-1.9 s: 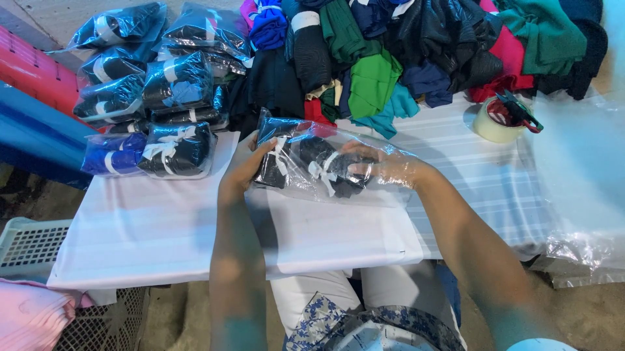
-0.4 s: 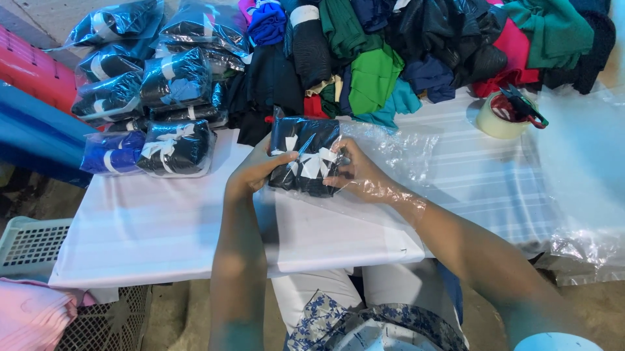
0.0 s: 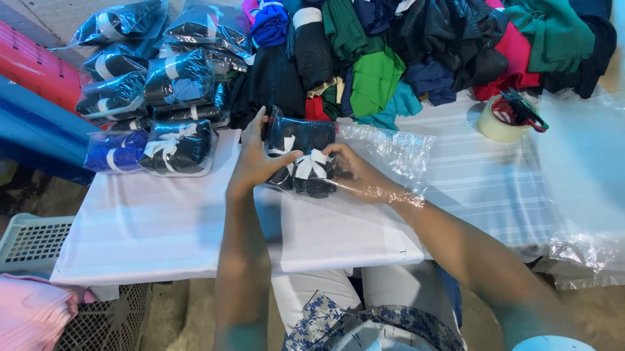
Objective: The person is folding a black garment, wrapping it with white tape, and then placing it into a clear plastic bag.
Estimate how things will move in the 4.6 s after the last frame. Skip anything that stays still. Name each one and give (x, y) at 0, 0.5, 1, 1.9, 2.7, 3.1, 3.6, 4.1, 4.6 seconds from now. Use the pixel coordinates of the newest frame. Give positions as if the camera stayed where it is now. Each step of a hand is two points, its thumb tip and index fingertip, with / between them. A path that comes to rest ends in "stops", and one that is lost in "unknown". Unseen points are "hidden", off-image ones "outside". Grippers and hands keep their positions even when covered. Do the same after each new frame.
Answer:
clear plastic bag: (340, 159) (352, 163) (351, 162) (331, 93) (336, 90) (338, 95) (336, 93) (341, 97) (342, 101)
rolled black garment with white tie: (316, 160) (320, 170) (325, 172) (335, 121) (337, 127) (336, 125) (335, 126) (337, 129) (338, 135)
rolled black garment with white tie: (282, 154) (297, 177) (297, 171) (333, 154) (341, 155) (340, 155) (339, 156) (341, 158) (343, 163)
left hand: (301, 155)/(262, 109) (341, 130)/(358, 115) (351, 130)/(347, 134) (278, 98)/(294, 102) (320, 134)/(315, 127) (267, 126)/(303, 112) (307, 160)/(315, 129) (327, 143)/(316, 118) (326, 139)/(317, 117)
right hand: (326, 179)/(323, 152) (329, 194)/(327, 155) (341, 177)/(325, 155) (351, 146)/(351, 128) (394, 104)/(372, 96) (388, 125)/(373, 115) (374, 127)/(378, 113) (366, 128)/(376, 95) (364, 123)/(373, 103)

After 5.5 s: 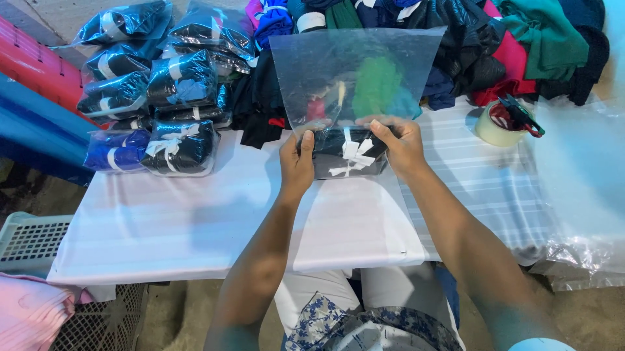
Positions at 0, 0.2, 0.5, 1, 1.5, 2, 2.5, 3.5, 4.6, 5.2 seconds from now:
clear plastic bag: (350, 107) (349, 111) (348, 106) (344, 107) (342, 107) (351, 129) (346, 116) (358, 194) (354, 193) (357, 189)
rolled black garment with white tie: (347, 141) (347, 144) (348, 145) (347, 147) (345, 147) (349, 152) (350, 156) (361, 216) (357, 214) (357, 208)
rolled black garment with white tie: (349, 166) (349, 169) (350, 169) (349, 173) (347, 172) (350, 176) (352, 178) (357, 185) (356, 184) (356, 179)
left hand: (308, 129)/(325, 125) (303, 135)/(314, 152) (304, 132)/(308, 162) (302, 127)/(313, 143) (298, 126)/(312, 129) (298, 131)/(310, 138) (297, 130)/(306, 133) (303, 196)/(317, 215) (295, 178)/(303, 191) (308, 166)/(311, 178)
right hand: (370, 120)/(366, 123) (370, 123)/(366, 119) (376, 115)/(368, 125) (389, 116)/(370, 126) (390, 109)/(369, 122) (391, 113)/(385, 130) (389, 118)/(388, 137) (403, 201)/(398, 213) (404, 195)/(399, 208) (402, 167)/(396, 181)

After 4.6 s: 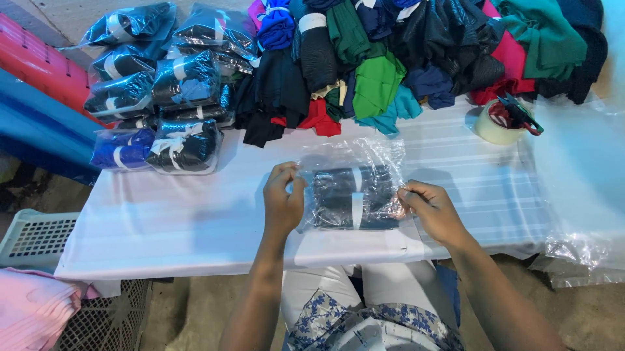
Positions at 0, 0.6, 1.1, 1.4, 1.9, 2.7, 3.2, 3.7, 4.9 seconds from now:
clear plastic bag: (353, 189) (355, 185) (355, 177) (349, 165) (344, 154) (332, 155) (335, 142) (342, 141) (335, 140)
rolled black garment with white tie: (356, 210) (355, 204) (355, 194) (350, 184) (344, 144) (331, 142) (333, 129) (344, 130) (336, 130)
rolled black garment with white tie: (355, 180) (354, 175) (353, 164) (349, 153) (343, 166) (331, 166) (336, 151) (361, 151) (335, 148)
roll of clear tape with red core: (502, 122) (502, 122) (502, 122) (502, 122) (502, 122) (502, 122) (502, 122) (502, 122) (488, 108)
black thread snips: (522, 113) (522, 113) (522, 113) (522, 113) (522, 113) (522, 113) (522, 113) (522, 113) (506, 117)
left hand: (295, 175)/(303, 188) (308, 164)/(311, 175) (309, 150)/(313, 162) (298, 139)/(305, 151) (299, 147)/(298, 152) (303, 184)/(314, 183) (320, 175)/(317, 166) (364, 154)/(361, 120) (462, 156)/(445, 122)
right hand: (403, 192)/(398, 204) (401, 164)/(395, 178) (392, 147)/(387, 156) (391, 140)/(391, 148) (385, 149)/(390, 146) (378, 174)/(383, 175) (377, 180)/(372, 165) (430, 153)/(425, 128) (466, 124)/(497, 118)

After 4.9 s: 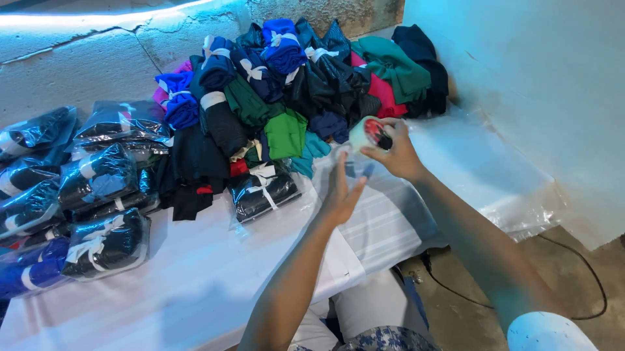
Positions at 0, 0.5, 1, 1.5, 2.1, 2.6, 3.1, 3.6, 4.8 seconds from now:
roll of clear tape with red core: (369, 136) (299, 181) (291, 200) (299, 206) (306, 220) (310, 220) (311, 223) (310, 224) (302, 223)
black thread snips: (384, 139) (339, 156) (320, 174) (328, 179) (339, 179) (330, 176) (330, 176) (324, 176) (339, 186)
left hand: (363, 177)/(344, 153) (314, 188)/(283, 164) (302, 199)/(276, 188) (308, 202)/(290, 188) (298, 203)/(290, 175) (313, 213)/(293, 179) (315, 218)/(288, 175) (314, 222)/(288, 173) (315, 225)/(301, 189)
right hand: (360, 151)/(381, 140) (310, 187)/(338, 165) (289, 188)/(320, 183) (298, 187)/(326, 189) (301, 183)/(328, 187) (294, 181)/(323, 185) (293, 186)/(324, 186) (296, 190)/(323, 185) (335, 186)/(337, 192)

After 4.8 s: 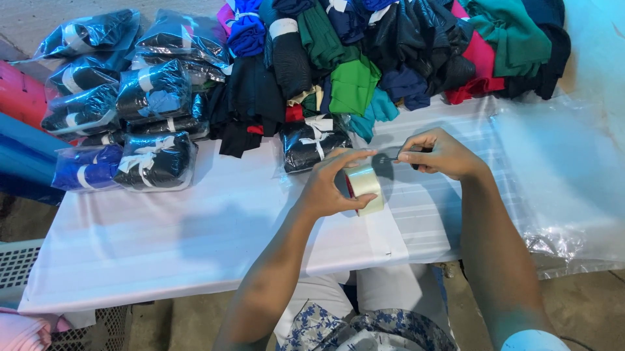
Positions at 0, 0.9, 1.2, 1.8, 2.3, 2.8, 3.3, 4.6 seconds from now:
roll of clear tape with red core: (364, 189) (364, 190) (364, 190) (364, 191) (364, 191) (365, 182) (372, 162) (377, 165)
black thread snips: (408, 158) (390, 156) (389, 156) (385, 158) (381, 163) (387, 157) (399, 150) (398, 159)
left hand: (376, 195)/(372, 152) (377, 200)/(375, 154) (378, 201)/(376, 154) (378, 202)/(375, 154) (379, 201)/(373, 149) (373, 182)/(351, 128) (373, 174)/(354, 131) (355, 159)/(352, 136)
right hand: (402, 157)/(402, 164) (385, 160)/(389, 165) (386, 162)/(392, 167) (378, 163)/(382, 167) (373, 166)/(380, 170) (371, 198)/(361, 161) (366, 187)/(371, 142) (367, 193)/(373, 151)

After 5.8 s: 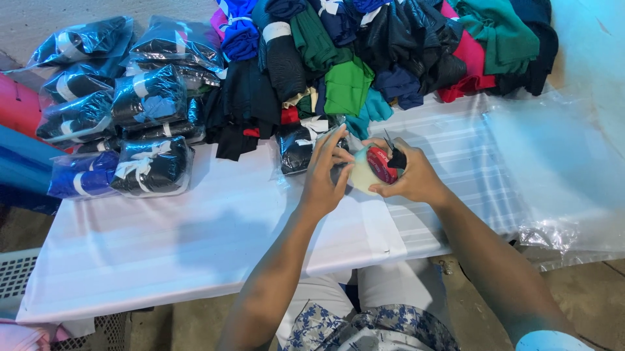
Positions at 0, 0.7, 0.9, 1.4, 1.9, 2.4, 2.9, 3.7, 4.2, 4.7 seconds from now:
clear plastic bag: (302, 147) (302, 147) (302, 147) (302, 147) (302, 147) (302, 147) (302, 147) (319, 151) (324, 149) (307, 158)
rolled black garment with white tie: (304, 137) (304, 137) (304, 137) (304, 137) (304, 137) (304, 137) (304, 137) (322, 141) (325, 138) (302, 148)
rolled black garment with white tie: (297, 160) (297, 160) (297, 160) (297, 160) (297, 160) (297, 160) (297, 160) (323, 159) (329, 157) (323, 164)
roll of clear tape with red core: (375, 167) (372, 167) (372, 167) (376, 163) (374, 166) (375, 163) (370, 161) (445, 140) (451, 140) (451, 140)
black thread snips: (395, 155) (388, 154) (387, 153) (398, 154) (396, 156) (394, 153) (384, 149) (437, 120) (456, 128) (456, 128)
left hand: (348, 160)/(342, 126) (345, 163)/(333, 121) (345, 162)/(336, 122) (353, 159)/(349, 130) (350, 162)/(347, 131) (347, 161)/(337, 122) (344, 156)/(341, 128) (321, 166)/(322, 129) (325, 167)/(333, 119) (326, 176)/(336, 135)
right hand: (369, 190)/(372, 150) (365, 190)/(370, 149) (362, 189)/(371, 149) (367, 184)/(378, 151) (367, 190)/(377, 156) (367, 184)/(380, 153) (358, 181)/(369, 150) (413, 136)/(454, 114) (325, 214)/(324, 184) (334, 228)/(332, 192)

